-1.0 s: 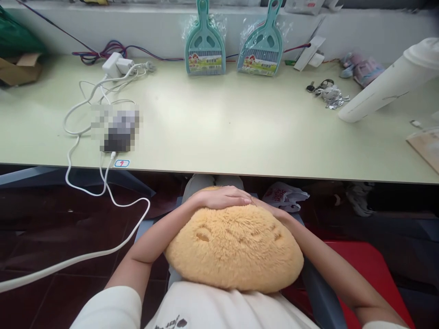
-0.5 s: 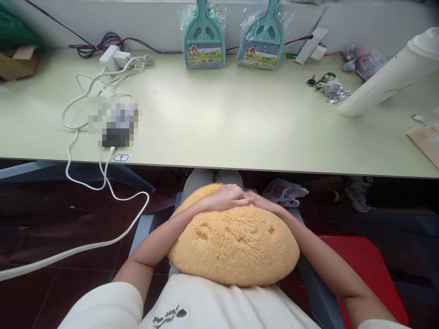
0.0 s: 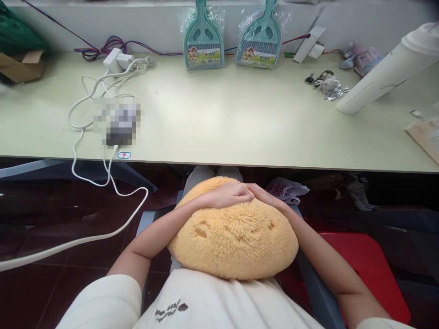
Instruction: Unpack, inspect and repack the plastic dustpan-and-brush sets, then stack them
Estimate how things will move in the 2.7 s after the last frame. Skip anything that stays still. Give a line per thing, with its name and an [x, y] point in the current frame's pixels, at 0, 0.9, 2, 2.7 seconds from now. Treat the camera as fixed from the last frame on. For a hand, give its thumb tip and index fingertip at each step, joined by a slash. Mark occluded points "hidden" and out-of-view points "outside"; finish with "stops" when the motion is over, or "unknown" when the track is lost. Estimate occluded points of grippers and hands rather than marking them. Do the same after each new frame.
yellow plush cushion: [233, 234] hidden [274, 269] hidden
left hand: [254, 198]/[238, 202] [213, 156]/[232, 150] outside unknown

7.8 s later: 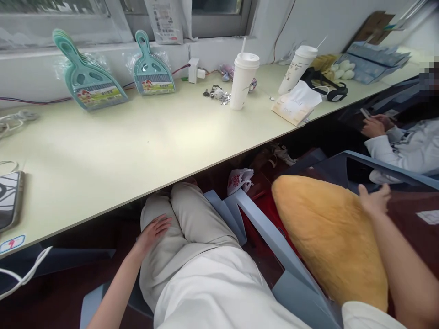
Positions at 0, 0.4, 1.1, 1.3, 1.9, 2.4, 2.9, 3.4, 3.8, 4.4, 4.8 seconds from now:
yellow plush cushion: hidden [328, 237] [265, 193] stops
teal plastic dustpan: [93, 84] [93, 84] [93, 84] [93, 84] [93, 84] [90, 88] [112, 121] [112, 125] [134, 121] [159, 111] [123, 126]
teal hand brush with blue bristles: [90, 80] [90, 80] [90, 80] [90, 80] [90, 80] [87, 83] [107, 116] [106, 123] [129, 119] [155, 109] [120, 125]
colourful paper label card: [99, 95] [99, 95] [99, 95] [99, 95] [99, 95] [92, 98] [114, 129] [112, 127] [135, 124] [154, 115] [127, 127]
clear plastic wrapper bag: [86, 74] [86, 74] [86, 74] [86, 74] [86, 74] [78, 77] [96, 111] [99, 123] [111, 123] outside outside
left hand: [158, 218]/[167, 214] [162, 218]/[171, 213] [154, 220]/[165, 215] [153, 223]/[163, 217] [83, 196]/[100, 190] [84, 140]/[94, 140] [68, 132]/[68, 131] [92, 128]/[80, 122] [94, 126]/[104, 122] [82, 133]/[79, 135] [102, 129]/[101, 129]

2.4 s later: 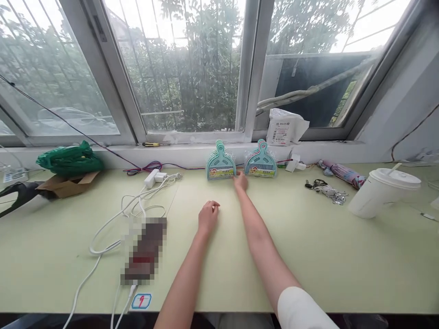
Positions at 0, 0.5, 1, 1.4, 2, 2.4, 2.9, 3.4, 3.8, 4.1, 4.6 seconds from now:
teal plastic dustpan: [221, 165] [229, 192] [236, 200] [251, 200] [272, 195] [238, 200] [248, 206] [239, 201] [230, 211] [232, 211] [274, 222]
teal hand brush with blue bristles: [221, 163] [228, 188] [234, 198] [248, 198] [269, 193] [237, 199] [248, 214] [282, 207] [274, 216] [273, 220] [271, 220]
colourful paper label card: [221, 172] [233, 202] [248, 210] [265, 212] [283, 207] [266, 217] [330, 230] stops
clear plastic wrapper bag: [221, 160] [228, 186] [236, 200] [245, 203] [183, 189] stops
left hand: [215, 207]/[219, 209] [215, 202]/[210, 198] [233, 205]/[222, 195] [237, 206]/[238, 201] [218, 203]/[211, 200] [233, 205]/[229, 202] [245, 207]/[245, 206] [228, 203]/[229, 200] [213, 205]/[211, 206] [220, 211]/[218, 213] [252, 223]/[257, 218]
right hand: [234, 176]/[237, 174] [252, 194]/[249, 191] [256, 217]/[255, 227] [262, 210]/[266, 205] [277, 205]/[281, 202] [265, 207]/[265, 216] [264, 210]/[259, 206] [291, 202]/[280, 203] [276, 212]/[278, 213] [272, 217]/[275, 216] [262, 218]/[261, 217]

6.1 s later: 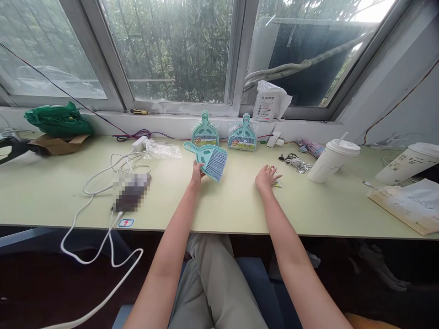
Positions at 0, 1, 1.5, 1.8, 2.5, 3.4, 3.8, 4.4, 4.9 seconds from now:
teal plastic dustpan: [211, 161] [217, 168] [217, 167] [218, 167] [219, 168] [219, 165] [222, 164] [222, 164] [227, 163]
teal hand brush with blue bristles: [211, 161] [217, 168] [217, 167] [218, 167] [219, 168] [216, 164] [220, 163] [219, 163] [225, 161]
colourful paper label card: [274, 178] [239, 168] [218, 162] [218, 162] [217, 162] [221, 167] [226, 163] [224, 165] [230, 163]
left hand: [204, 164]/[203, 161] [212, 166]/[210, 166] [216, 170]/[210, 166] [216, 169]/[210, 166] [217, 170]/[211, 166] [220, 176]/[214, 163] [223, 172]/[214, 163] [222, 172]/[213, 163] [195, 165]/[189, 157]

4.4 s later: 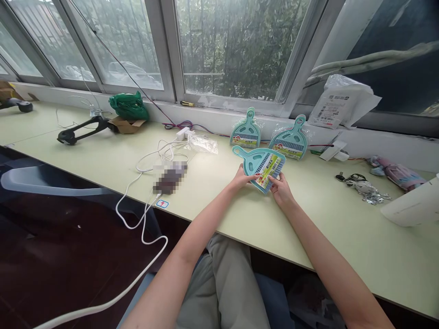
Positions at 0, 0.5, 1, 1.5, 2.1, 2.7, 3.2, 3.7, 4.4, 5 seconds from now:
teal plastic dustpan: [262, 168] [269, 167] [271, 167] [277, 169] [270, 172] [264, 172] [268, 168] [275, 162] [274, 161] [274, 157]
teal hand brush with blue bristles: [259, 166] [266, 165] [268, 164] [274, 167] [268, 171] [262, 171] [266, 166] [272, 159] [272, 158] [273, 153]
colourful paper label card: [268, 170] [275, 169] [276, 169] [283, 171] [278, 172] [270, 172] [272, 169] [281, 165] [278, 167] [279, 168]
clear plastic wrapper bag: [203, 143] [203, 143] [238, 170] [230, 164] [224, 167] [232, 159] [245, 155] [255, 142] [258, 148] [266, 144]
left hand: [262, 177]/[251, 164] [230, 163]/[226, 153] [232, 169]/[229, 170] [238, 170]/[238, 166] [236, 173]/[241, 174] [239, 168]/[248, 160] [253, 167]/[264, 160] [246, 154]/[241, 151] [262, 165]/[262, 162] [266, 170]/[259, 161]
right hand: [268, 176]/[273, 170] [273, 175]/[278, 171] [276, 173]/[281, 170] [283, 174]/[287, 170] [279, 178]/[282, 172] [272, 177]/[274, 171] [273, 174]/[274, 171] [279, 171]/[280, 167] [275, 172]/[276, 169] [273, 173]/[275, 170]

